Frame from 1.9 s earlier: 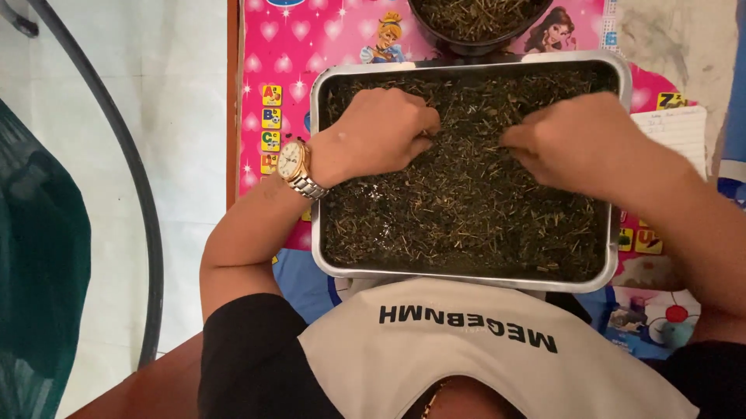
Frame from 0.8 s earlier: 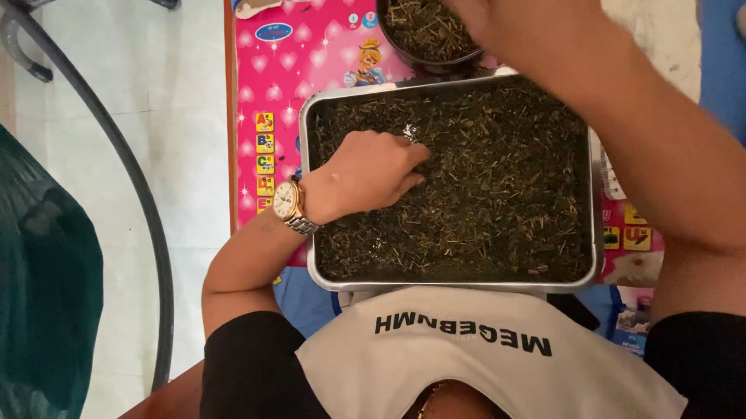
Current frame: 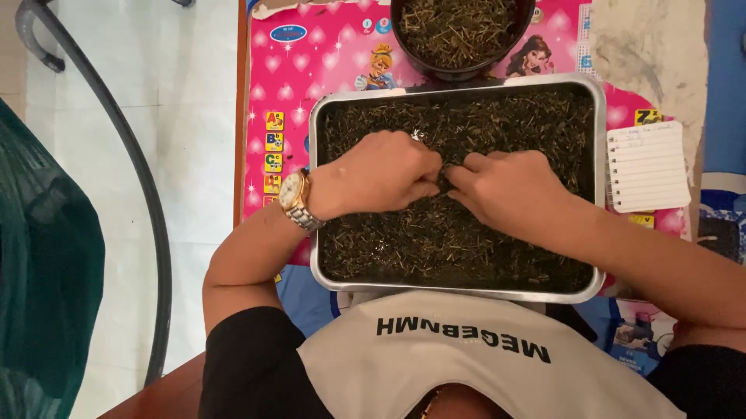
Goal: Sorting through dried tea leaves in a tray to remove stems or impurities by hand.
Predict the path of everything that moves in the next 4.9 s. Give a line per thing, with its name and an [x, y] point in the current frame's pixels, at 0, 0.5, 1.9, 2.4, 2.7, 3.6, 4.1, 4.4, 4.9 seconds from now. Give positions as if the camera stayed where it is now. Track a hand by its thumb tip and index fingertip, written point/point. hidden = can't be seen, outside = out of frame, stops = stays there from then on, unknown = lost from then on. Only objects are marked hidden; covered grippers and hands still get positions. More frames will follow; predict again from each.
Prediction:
left hand: [437, 187]/[419, 179] [436, 100]/[432, 104] [415, 127]/[411, 130] [445, 151]/[430, 147] [426, 143]/[421, 144] [442, 105]/[442, 115] [449, 141]/[447, 137] [442, 145]/[435, 143] [448, 16]/[447, 22]
right hand: [452, 190]/[471, 189] [470, 156]/[471, 148] [458, 199]/[479, 195] [455, 209]/[475, 208] [455, 211]/[477, 207] [493, 144]/[516, 144] [475, 162]/[483, 167] [471, 166]/[485, 170] [468, 172]/[493, 176]

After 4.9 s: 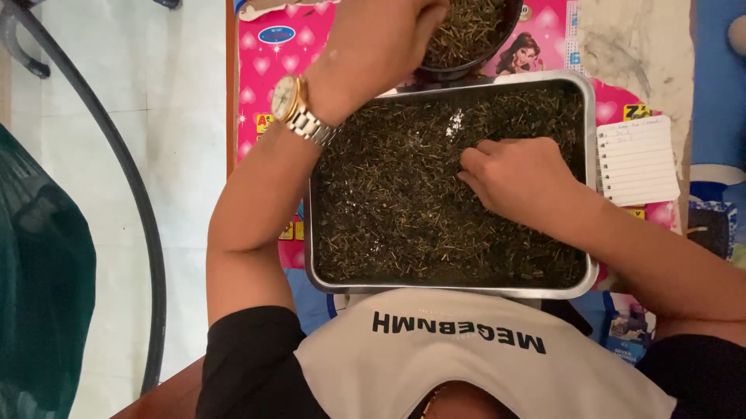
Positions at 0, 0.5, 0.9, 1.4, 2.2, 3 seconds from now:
left hand: [438, 16]/[437, 22] [424, 110]/[420, 120] [425, 119]/[425, 128] [457, 118]/[460, 120] [424, 113]/[424, 111] [416, 219]/[431, 164]
right hand: [461, 171]/[486, 175] [495, 131]/[505, 128] [496, 120]/[499, 116] [489, 123]/[496, 125] [487, 59]/[483, 31] [483, 223]/[461, 172]

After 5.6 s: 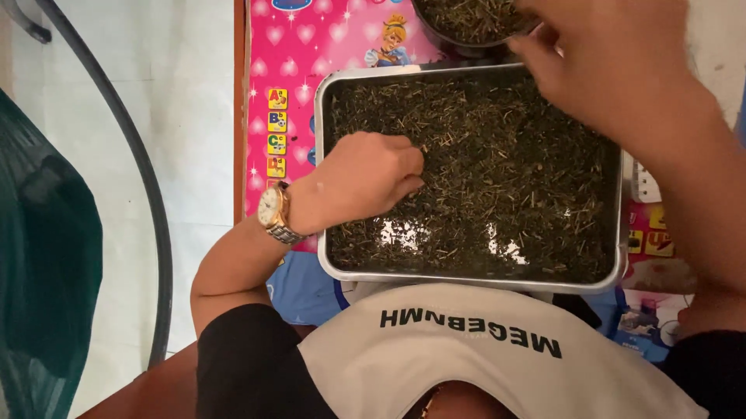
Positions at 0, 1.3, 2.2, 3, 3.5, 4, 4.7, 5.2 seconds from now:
left hand: [421, 182]/[405, 174] [451, 170]/[452, 152] [419, 195]/[415, 179] [472, 122]/[461, 123] [445, 133]/[433, 141] unknown

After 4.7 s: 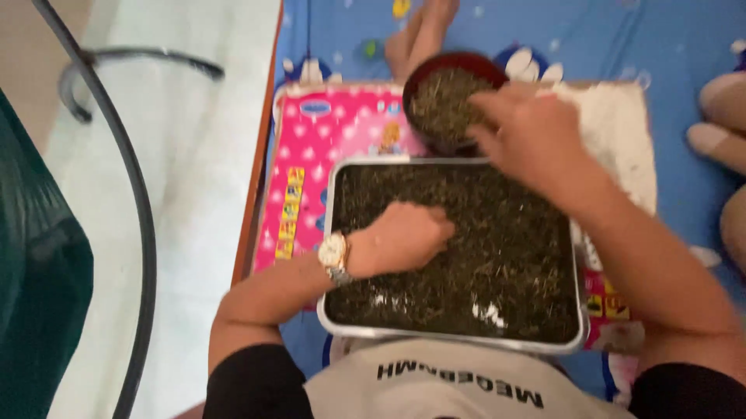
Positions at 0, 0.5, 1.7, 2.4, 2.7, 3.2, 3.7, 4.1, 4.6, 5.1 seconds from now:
left hand: [439, 243]/[432, 242] [430, 259]/[428, 255] [425, 246]/[440, 225] [419, 218]/[411, 215] [410, 225]/[406, 223] [424, 203]/[421, 210] [436, 139]/[434, 146] [427, 229]/[414, 226] [426, 198]/[421, 199] [424, 211]/[428, 207]
right hand: [477, 135]/[473, 115] [476, 226]/[477, 224] [479, 250]/[451, 202] [451, 207]/[448, 203] [461, 223]/[464, 223] [462, 245]/[479, 259] [467, 249]/[477, 247] [470, 225]/[470, 219] [455, 200]/[454, 201] [452, 214]/[458, 215]

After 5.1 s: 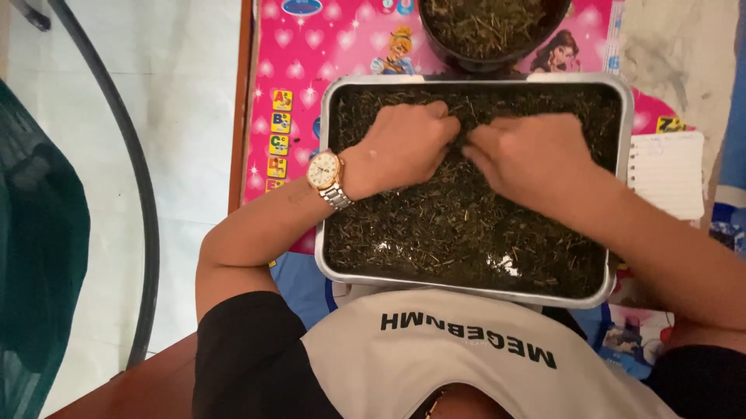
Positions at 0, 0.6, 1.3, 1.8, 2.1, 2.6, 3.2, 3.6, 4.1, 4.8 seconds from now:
left hand: [440, 142]/[445, 138] [424, 155]/[420, 156] [427, 118]/[415, 112] [447, 115]/[441, 118] [433, 133]/[428, 132] [427, 123]/[422, 124] [426, 135]/[425, 130] [439, 119]/[439, 114] [463, 99]/[448, 101] [419, 166]/[414, 154]
right hand: [474, 147]/[481, 148] [482, 176]/[482, 168] [467, 124]/[490, 117] [505, 118]/[518, 131] [518, 111]/[513, 114] [478, 117]/[488, 119] [482, 132]/[486, 126] [474, 123]/[478, 128] [502, 107]/[499, 108] [517, 118]/[519, 107]

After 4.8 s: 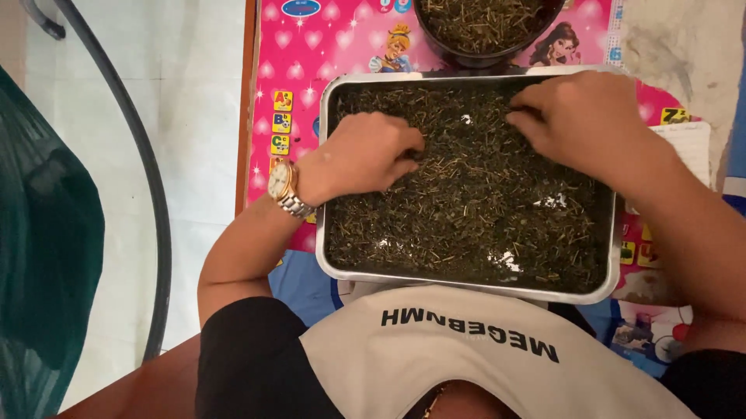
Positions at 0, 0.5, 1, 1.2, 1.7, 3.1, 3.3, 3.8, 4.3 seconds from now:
left hand: [417, 165]/[413, 153] [416, 144]/[415, 128] [428, 122]/[419, 111] [420, 158]/[418, 124] [432, 177]/[455, 131] [430, 140]/[427, 134] [438, 137]/[435, 135] [466, 39]/[465, 46] [412, 175]/[416, 152]
right hand: [515, 115]/[518, 104] [504, 99]/[507, 98] [494, 136]/[500, 113] [506, 197]/[517, 126] [490, 185]/[459, 107] [481, 151]/[482, 150] [485, 143]/[482, 144] [505, 70]/[500, 68] [525, 187]/[523, 163]

